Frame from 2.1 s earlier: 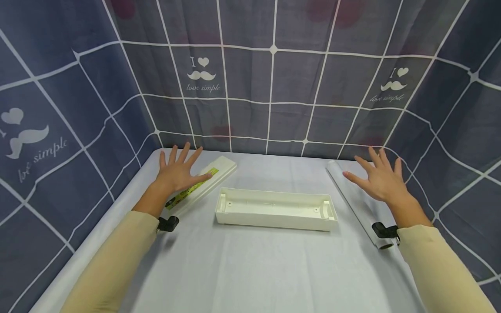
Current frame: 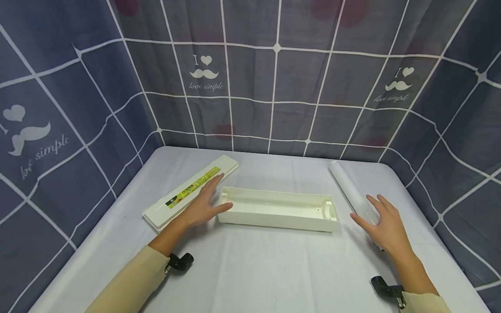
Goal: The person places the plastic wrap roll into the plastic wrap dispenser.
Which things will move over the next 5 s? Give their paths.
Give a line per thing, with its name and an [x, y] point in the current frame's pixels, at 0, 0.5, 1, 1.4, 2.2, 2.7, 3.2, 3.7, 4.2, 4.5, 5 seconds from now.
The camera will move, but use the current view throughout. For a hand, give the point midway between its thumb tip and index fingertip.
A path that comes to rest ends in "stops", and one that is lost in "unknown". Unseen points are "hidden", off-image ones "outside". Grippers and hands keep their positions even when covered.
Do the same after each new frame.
white plastic wrap roll: [359, 203] [359, 203] [359, 203] [359, 203] [358, 203] [358, 203] [357, 203] [358, 203] [354, 200] [352, 196] [349, 192]
left hand: [225, 190] [227, 198] [225, 201] stops
right hand: [362, 207] [368, 215] [371, 220] [372, 223] [373, 223] [374, 223] [373, 220] [374, 219] [371, 217] [369, 213] [367, 209]

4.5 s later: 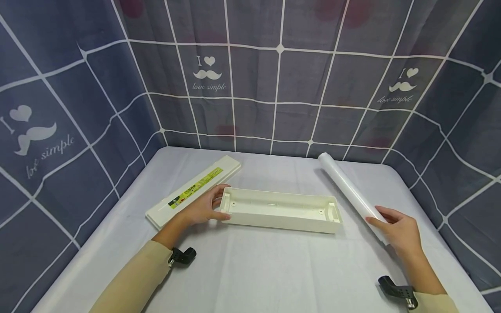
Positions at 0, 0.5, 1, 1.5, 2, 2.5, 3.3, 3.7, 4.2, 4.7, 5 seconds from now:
white plastic wrap roll: [355, 197] [353, 193] [348, 190] [341, 188] [330, 187] [316, 187] [296, 193] [288, 197] [283, 200] [279, 205] [278, 206]
right hand: [372, 215] [371, 211] [365, 208] [360, 206] [353, 205] [345, 203] [328, 205] [321, 204] [316, 206] [313, 208] [310, 209]

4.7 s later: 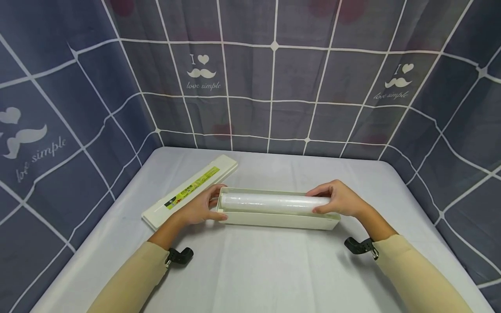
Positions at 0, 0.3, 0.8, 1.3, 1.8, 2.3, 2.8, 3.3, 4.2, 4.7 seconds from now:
left hand: [225, 204] [226, 204] [226, 205] [226, 205] [226, 205] [226, 205] [226, 205] [226, 204] [217, 201] [202, 203]
right hand: [309, 206] [307, 207] [305, 208] [306, 208] [305, 208] [305, 209] [305, 209] [308, 208] [318, 204] [323, 204]

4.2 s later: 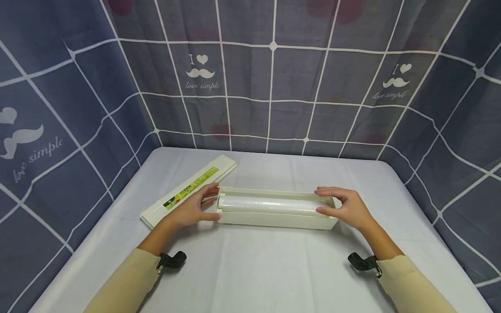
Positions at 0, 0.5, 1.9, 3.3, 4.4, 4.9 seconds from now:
left hand: [216, 201] [201, 204] [161, 207] [155, 219] stops
right hand: [317, 203] [322, 204] [326, 207] stops

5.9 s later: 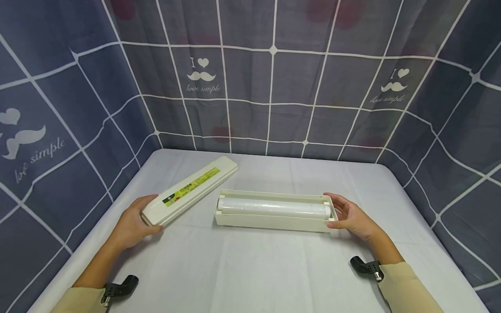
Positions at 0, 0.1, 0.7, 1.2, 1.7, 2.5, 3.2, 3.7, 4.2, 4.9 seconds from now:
white dispenser lid with green label: [193, 189] [193, 189] [196, 184] [200, 179] [205, 177] [221, 179] [232, 179] [241, 183] [246, 190] [251, 194]
left hand: [155, 213] [156, 213] [159, 209] [161, 205] [167, 203] [177, 200] [185, 198] [193, 201] [196, 205] [201, 207]
right hand: [326, 211] [326, 211] [326, 212] [326, 211] [327, 211] [327, 211] [316, 194] [308, 179] [296, 180] [299, 188]

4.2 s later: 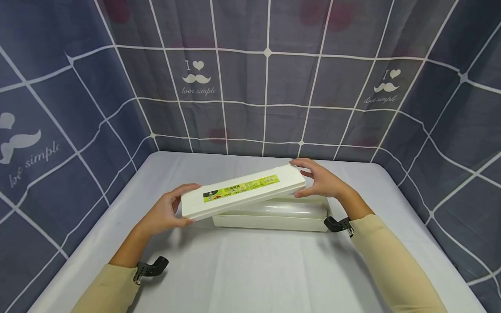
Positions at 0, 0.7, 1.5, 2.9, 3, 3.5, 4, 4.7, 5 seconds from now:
white dispenser lid with green label: [243, 190] [248, 194] [253, 190] [270, 195] [270, 196] [271, 198] stops
left hand: [193, 207] [198, 208] [199, 197] [215, 197] [215, 197] [217, 199] stops
right hand: [292, 180] [295, 188] [304, 187] [322, 199] [322, 200] [321, 203] stops

